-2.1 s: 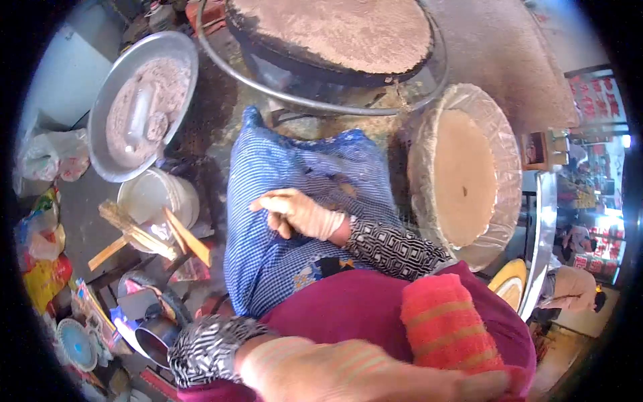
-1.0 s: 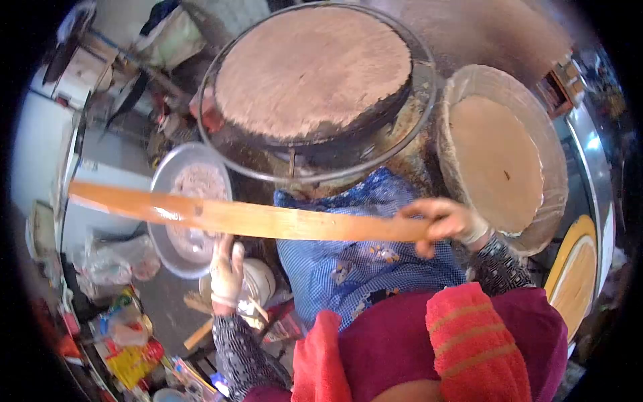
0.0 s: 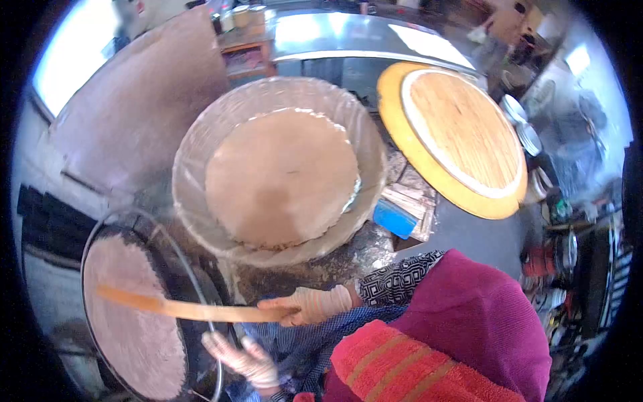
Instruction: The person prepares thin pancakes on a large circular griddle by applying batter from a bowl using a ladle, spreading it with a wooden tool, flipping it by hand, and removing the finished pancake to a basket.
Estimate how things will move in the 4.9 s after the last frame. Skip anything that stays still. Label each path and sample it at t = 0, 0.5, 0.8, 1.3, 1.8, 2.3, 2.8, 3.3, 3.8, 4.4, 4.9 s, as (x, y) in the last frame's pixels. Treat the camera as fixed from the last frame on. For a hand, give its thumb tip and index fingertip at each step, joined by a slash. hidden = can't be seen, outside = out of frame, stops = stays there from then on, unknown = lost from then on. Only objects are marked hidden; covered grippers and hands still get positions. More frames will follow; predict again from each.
long flat wooden spreader: (196, 311) (183, 324) (158, 327) (184, 384) (151, 334) (168, 386) (156, 379) (164, 303) (153, 346) (160, 349) (156, 338)
large round griddle with metal ring: (139, 314) (136, 327) (141, 294) stops
left hand: (246, 338)/(213, 333) (199, 313)/(169, 294) (180, 315)/(154, 303) (200, 382)/(170, 382) (170, 313)/(146, 301) (179, 381)/(154, 380) (216, 344)/(207, 343) (192, 280)/(159, 262) (170, 329)/(151, 325) (187, 335)/(151, 321) (173, 308)/(150, 302)
right hand: (285, 327)/(259, 305) (275, 344)/(263, 328) (237, 332)/(228, 324) (254, 375)/(238, 365) (224, 334)/(217, 323) (220, 377)/(210, 368) (218, 363)/(206, 352) (271, 315)/(264, 294) (228, 340)/(220, 332) (277, 337)/(261, 320) (230, 323)/(225, 319)

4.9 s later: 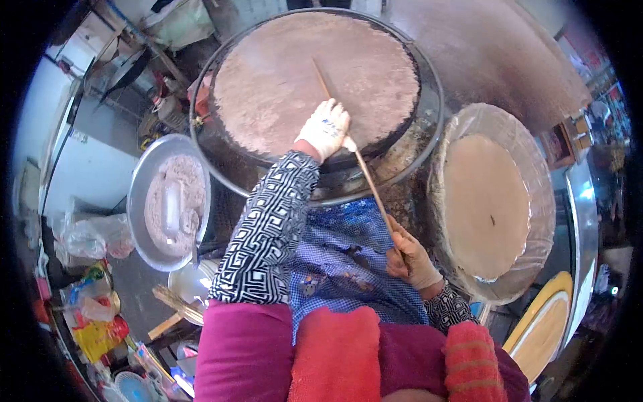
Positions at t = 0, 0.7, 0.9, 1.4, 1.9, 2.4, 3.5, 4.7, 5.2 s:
long flat wooden spreader: (358, 153) (276, 159) (282, 158) (405, 174) (382, 166) (307, 195) (425, 185) (278, 175) (409, 182)
large round griddle with metal ring: (315, 88) (314, 89) (316, 91) (322, 89) (322, 89) (322, 89) (322, 89) (319, 91) (330, 88)
left hand: (352, 146)/(344, 114) (271, 206)/(260, 193) (299, 210)/(287, 197) (415, 195)/(405, 135) (376, 163)/(369, 124) (303, 195)/(282, 157) (420, 193)/(421, 144) (274, 199)/(264, 191) (396, 185)/(406, 142)
right hand: (397, 235)/(384, 221) (331, 226)/(330, 202) (331, 226)/(330, 205) (418, 286)/(422, 263) (430, 247)/(411, 234) (369, 272)/(362, 252) (426, 287)/(428, 268) (341, 251)/(334, 229) (419, 282)/(415, 264)

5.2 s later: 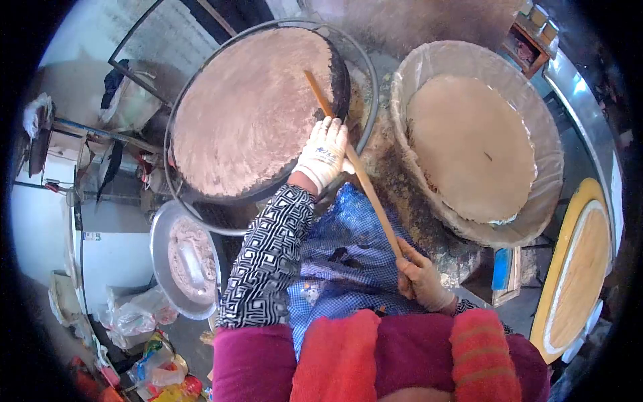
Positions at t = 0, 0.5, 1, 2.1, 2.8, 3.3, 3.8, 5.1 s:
long flat wooden spreader: (356, 164) (279, 191) (352, 145) (244, 207) (342, 143) (258, 145) (233, 217) (309, 155)
left hand: (351, 171)/(342, 126) (266, 184)/(251, 156) (345, 145)/(338, 108) (263, 227)/(250, 224) (337, 140)/(331, 109) (258, 142)/(245, 120) (234, 218)/(205, 198) (288, 225)/(271, 219)
right hand: (399, 259)/(397, 241) (342, 255)/(334, 234) (392, 234)/(388, 218) (307, 252)/(301, 234) (388, 223)/(380, 210) (303, 197)/(300, 186) (294, 253)/(287, 231) (369, 225)/(369, 200)

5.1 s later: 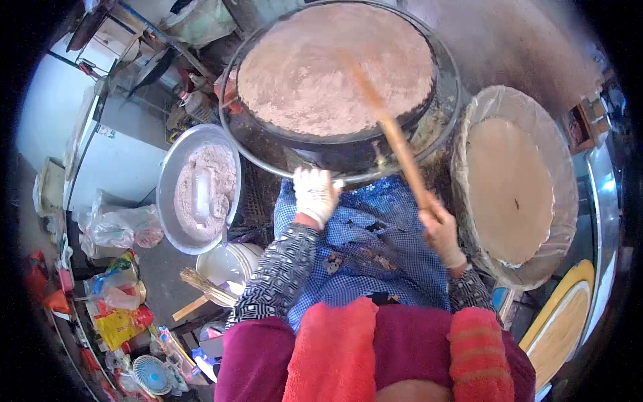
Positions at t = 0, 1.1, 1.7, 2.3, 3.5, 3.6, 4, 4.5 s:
long flat wooden spreader: (392, 131) (420, 142) (330, 97) (383, 158) (345, 148) (354, 117) (332, 157) (390, 140)
left hand: (342, 187)/(327, 175) (414, 142)/(413, 103) (317, 93)/(314, 68) (382, 143)/(370, 117) (306, 185)/(295, 174) (307, 186)/(296, 175) (366, 193)/(354, 180) (385, 138)/(379, 100)
right hand: (421, 215)/(427, 193) (428, 235)/(429, 219) (366, 152)/(364, 141) (419, 247)/(426, 223) (413, 213)/(411, 190) (411, 179)/(410, 156) (400, 233)/(400, 211) (418, 230)/(414, 215)

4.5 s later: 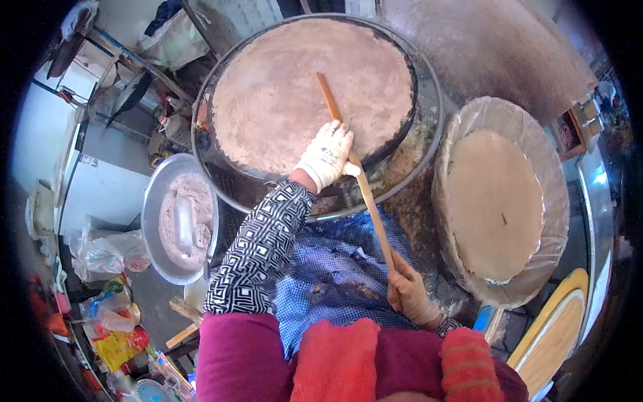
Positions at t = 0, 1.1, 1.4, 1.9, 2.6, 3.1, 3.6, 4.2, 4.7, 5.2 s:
long flat wooden spreader: (361, 177) (419, 127) (386, 161) (373, 199) (300, 198) (346, 148) (387, 166) (310, 199) (424, 132) (236, 322)
large round griddle with metal ring: (312, 98) (310, 95) (311, 99) (311, 99) (311, 99) (299, 111) (305, 111) (305, 111) (300, 104) (310, 96)
left hand: (357, 174)/(350, 131) (317, 227)/(305, 220) (401, 285)/(406, 258) (369, 200)/(363, 156) (274, 220)/(254, 194) (315, 230)/(299, 200) (388, 177)/(383, 139) (326, 222)/(305, 185) (287, 220)/(283, 219) (363, 246)/(358, 229)
right hand: (391, 272)/(389, 253) (423, 253)/(426, 236) (415, 264)/(422, 237) (400, 295)/(399, 271) (370, 266)/(369, 242) (402, 241)/(404, 215) (401, 232)/(404, 212) (365, 266)/(365, 240) (436, 209)/(437, 191) (307, 322)/(286, 309)

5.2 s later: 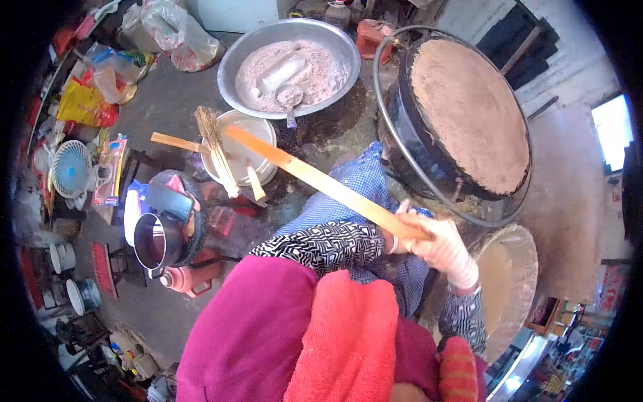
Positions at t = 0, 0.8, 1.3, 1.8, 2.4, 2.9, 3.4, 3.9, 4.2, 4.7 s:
long flat wooden spreader: (323, 183) hidden hidden hidden hidden hidden hidden hidden (283, 182) (283, 182)
blue scraper: (412, 365) (412, 365) (451, 328) (502, 257) (424, 236) (443, 188) (449, 158) (450, 159) (446, 158) (443, 156)
left hand: (425, 231)/(432, 218) (381, 187)/(380, 162) (386, 190)/(385, 163) (369, 168)/(360, 152) (375, 157)/(358, 146) (376, 157)/(363, 144) (374, 143)/(379, 118) (376, 118)/(373, 115) (431, 254)/(437, 246) (383, 181)/(382, 149)
right hand: (405, 239)/(402, 215) (408, 354)/(416, 361) (379, 356)/(390, 361) (484, 272)/(486, 263) (406, 259)/(409, 249) (457, 200)/(454, 194) (456, 169)/(456, 158) (461, 168)/(460, 159) (461, 166)/(458, 159) (461, 162)/(460, 160)

